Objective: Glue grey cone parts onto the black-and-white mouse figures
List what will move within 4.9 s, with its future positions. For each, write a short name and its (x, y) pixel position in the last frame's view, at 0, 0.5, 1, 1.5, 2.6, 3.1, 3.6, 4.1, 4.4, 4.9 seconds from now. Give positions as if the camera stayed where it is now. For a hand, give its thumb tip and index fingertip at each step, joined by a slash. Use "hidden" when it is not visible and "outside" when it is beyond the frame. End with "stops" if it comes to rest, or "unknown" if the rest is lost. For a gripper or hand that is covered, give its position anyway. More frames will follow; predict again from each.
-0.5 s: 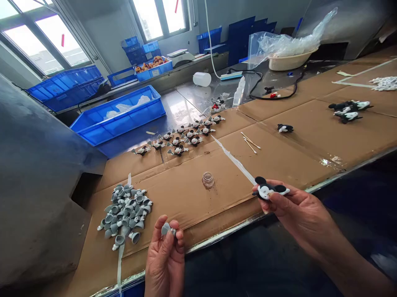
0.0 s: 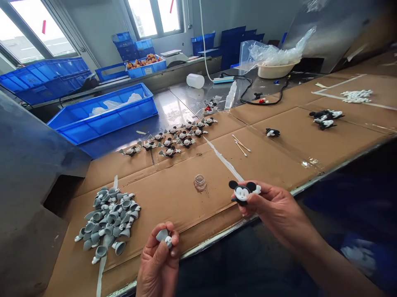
grey cone part with white glove: (164, 238) (170, 225) (172, 225) (170, 224) (170, 223) (186, 228) (180, 231) (184, 234) (185, 235) (188, 236)
black-and-white mouse figure: (244, 192) (229, 178) (202, 169) (194, 172) (199, 168) (220, 186) (211, 222) (206, 219) (206, 220) (203, 222)
left hand: (167, 241)/(163, 226) (176, 228)/(171, 216) (175, 225)/(172, 216) (174, 227)/(172, 216) (176, 225)/(171, 216) (190, 228)/(184, 218) (186, 231)/(179, 221) (188, 234)/(182, 225) (189, 234)/(181, 225) (192, 236)/(183, 228)
right hand: (242, 193)/(235, 185) (224, 187)/(225, 175) (200, 176)/(204, 175) (195, 178)/(195, 174) (198, 176)/(201, 171) (215, 197)/(220, 190) (207, 233)/(206, 222) (201, 233)/(202, 220) (201, 235)/(201, 219) (200, 234)/(202, 226)

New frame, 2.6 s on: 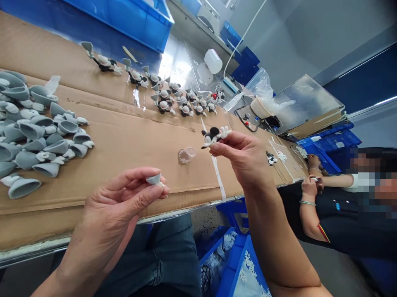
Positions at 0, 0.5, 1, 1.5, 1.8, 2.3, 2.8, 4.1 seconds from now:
grey cone part with white glove: (154, 179) (176, 192) (173, 193) (178, 197) (175, 198) (175, 201) (175, 201) (179, 205)
black-and-white mouse figure: (213, 137) (241, 163) (224, 195) (215, 189) (213, 191) stops
left hand: (166, 184)/(157, 172) (186, 193)/(173, 181) (190, 195)/(168, 181) (192, 199)/(171, 187) (186, 199)/(169, 186) (181, 202)/(170, 190) (182, 202)/(171, 190) (189, 208)/(179, 199)
right hand: (209, 144)/(212, 142) (237, 172)/(232, 168) (219, 204)/(215, 193) (209, 202)/(207, 190) (204, 204)/(205, 188) (203, 203)/(207, 196) (202, 206)/(206, 200) (204, 212)/(208, 200)

